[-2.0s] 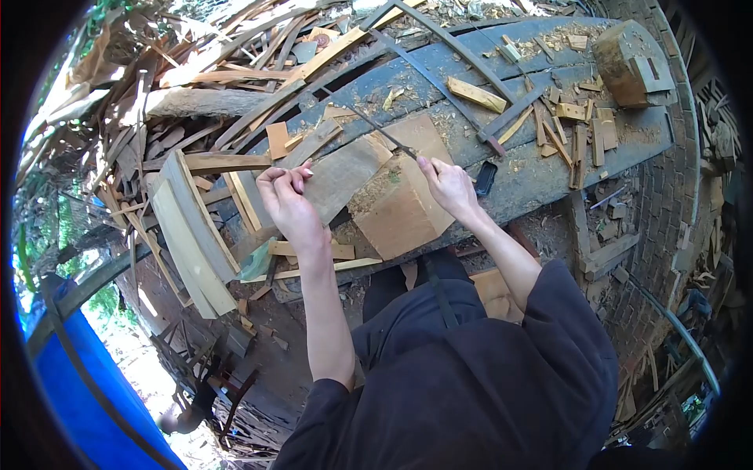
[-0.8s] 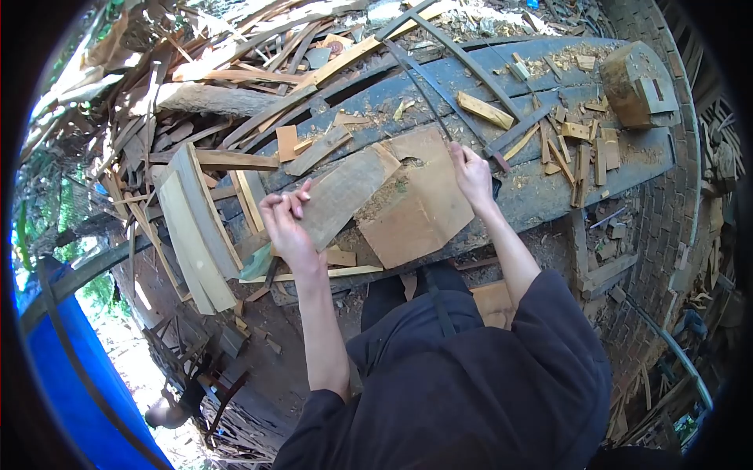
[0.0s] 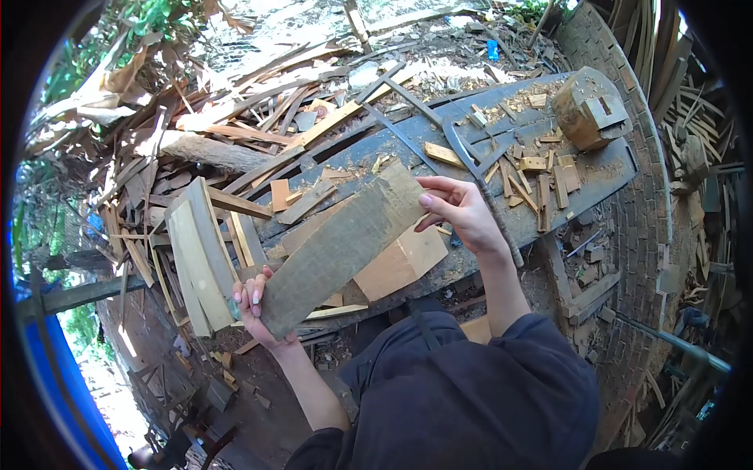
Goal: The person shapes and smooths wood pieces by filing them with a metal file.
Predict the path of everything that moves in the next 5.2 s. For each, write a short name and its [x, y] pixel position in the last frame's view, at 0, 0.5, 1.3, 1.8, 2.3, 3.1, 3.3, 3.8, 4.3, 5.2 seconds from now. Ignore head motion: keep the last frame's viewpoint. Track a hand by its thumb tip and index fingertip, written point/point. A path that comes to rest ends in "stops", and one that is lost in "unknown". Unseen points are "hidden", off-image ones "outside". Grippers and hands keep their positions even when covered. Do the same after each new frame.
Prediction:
wide pale wooden plank: [341, 247] [360, 274] [365, 320] [359, 330] [368, 361] [366, 343] [365, 340] [341, 312] [310, 317] [263, 271]
left hand: [241, 289]/[239, 297] [332, 323]/[334, 299] [354, 305]/[355, 286] [365, 307]/[355, 276] [394, 378]/[371, 296] [412, 344]/[362, 288] [410, 343]/[360, 287] [393, 328]/[334, 283] [344, 320]/[283, 292] [208, 323]/[213, 327]
right hand: [428, 186]/[411, 184] [417, 249]/[409, 238] [365, 373]/[360, 359] [359, 387]/[353, 373] [367, 380]/[344, 338] [355, 372]/[333, 324] [350, 361]/[332, 322] [346, 353]/[316, 288] [339, 268]/[340, 259] [239, 234]/[242, 235]

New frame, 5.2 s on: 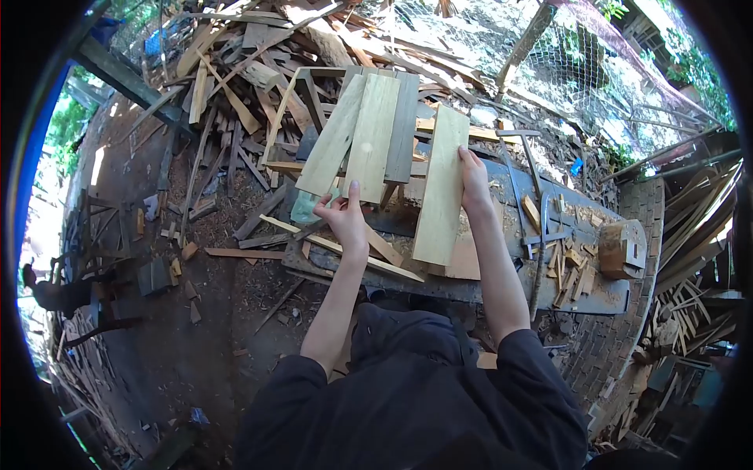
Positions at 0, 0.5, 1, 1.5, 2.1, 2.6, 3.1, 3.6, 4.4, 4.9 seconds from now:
wide pale wooden plank: [441, 186] [453, 204] [480, 198] [476, 198] [477, 204] [485, 209] [496, 216] [503, 217] stops
pale wooden plank: [372, 137] [395, 135] [443, 169] [439, 171] [443, 176] [452, 182] [464, 188] [474, 192] stops
left hand: [354, 183]/[336, 193] [372, 202]/[371, 191] [400, 235]/[397, 221] [396, 233]/[394, 218] [400, 239]/[397, 225] [408, 245]/[404, 229] [419, 248]/[416, 231] [433, 251]/[428, 234] stops
right hand: [460, 146]/[449, 148] [480, 163]/[464, 164] [523, 167]/[500, 159] [516, 165]/[496, 159] [518, 170]/[497, 165] [514, 178]/[506, 174] [529, 185]/[520, 180] [539, 187]/[530, 181] [541, 189]/[532, 181] [527, 194]/[530, 183]

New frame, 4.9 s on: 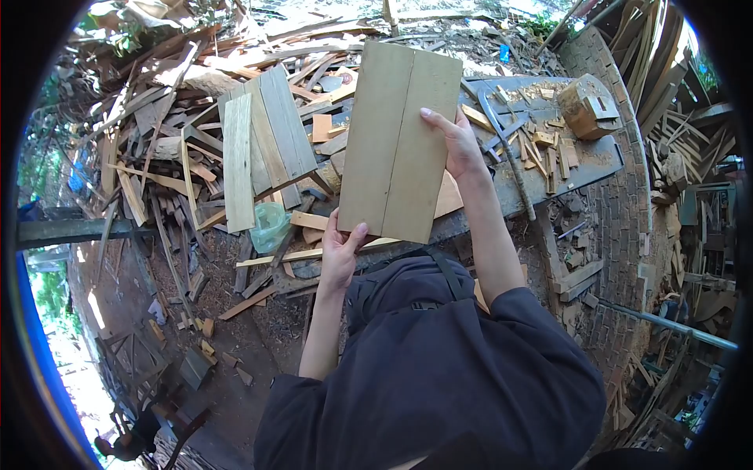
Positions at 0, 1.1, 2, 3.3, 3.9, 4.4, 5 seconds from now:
wide pale wooden plank: [421, 146] [378, 145] [360, 147] stops
pale wooden plank: [375, 137] [336, 146] [317, 150] stops
narrow pale wooden plank: [238, 162] [238, 162] [238, 162] [245, 158] [278, 158] stops
left hand: [364, 224]/[354, 204] [335, 212]/[325, 191] [319, 214]/[311, 196] [243, 216]/[248, 207] [275, 219]/[276, 212] [281, 218]/[277, 212] [296, 217]/[278, 212]
right hand: [424, 110]/[428, 96] [370, 111]/[373, 101] [368, 113]/[345, 114] [370, 107]/[341, 111] stops

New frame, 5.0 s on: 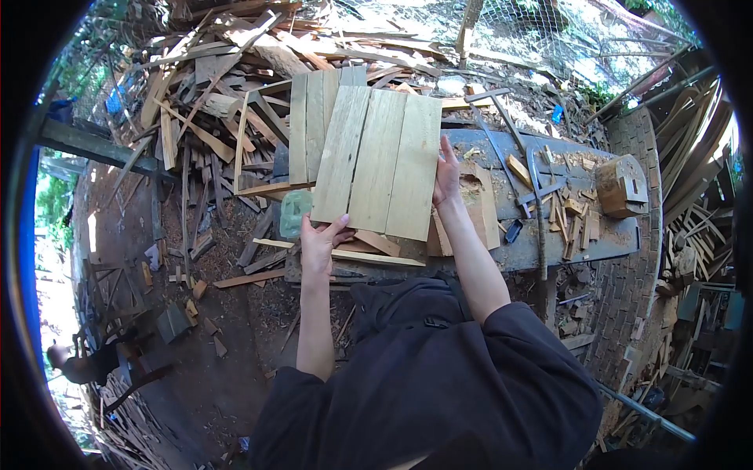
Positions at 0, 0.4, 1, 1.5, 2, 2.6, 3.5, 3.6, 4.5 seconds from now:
wide pale wooden plank: [414, 168] [413, 158] [365, 125] [363, 111] outside hidden hidden hidden hidden
pale wooden plank: [376, 161] [374, 157] [331, 135] [330, 119] outside hidden hidden hidden hidden
narrow pale wooden plank: [339, 154] [338, 152] [289, 150] [300, 126] outside hidden hidden hidden hidden
left hand: [346, 216]/[327, 205] [348, 216]/[326, 204] [311, 195]/[287, 196] [302, 338]/[311, 334] outside outside outside outside unknown
right hand: [447, 137]/[414, 132] [440, 126]/[409, 123] [355, 101]/[365, 91] [357, 94]/[377, 80] unknown

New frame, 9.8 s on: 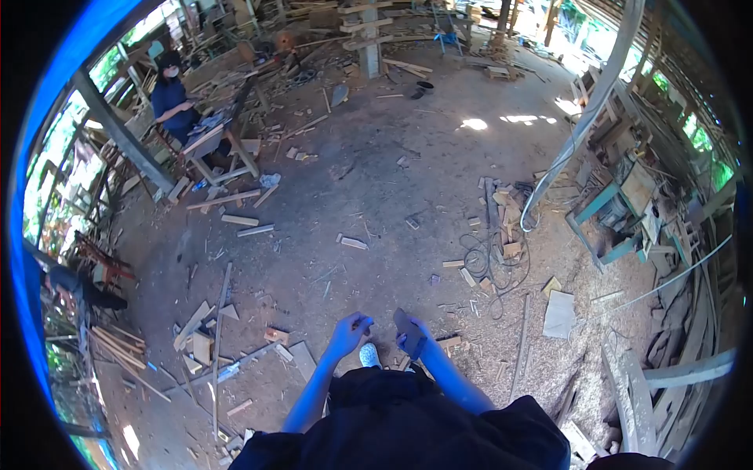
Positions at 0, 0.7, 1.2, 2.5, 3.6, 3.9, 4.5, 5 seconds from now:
long dark brown plank: [408, 333] [439, 318] [422, 259] [133, 204] [109, 176] [114, 178] [107, 161] [103, 143]
left hand: [371, 321]/[369, 322] [345, 272]/[342, 283] [296, 194]/[304, 200] [78, 269]/[82, 258] unknown
right hand: [409, 315]/[399, 321] [445, 300]/[437, 306] [420, 240]/[413, 246] [101, 197]/[97, 210] [95, 177]/[97, 180] [103, 180]/[106, 183] [97, 162]/[100, 162] [92, 147]/[96, 144]

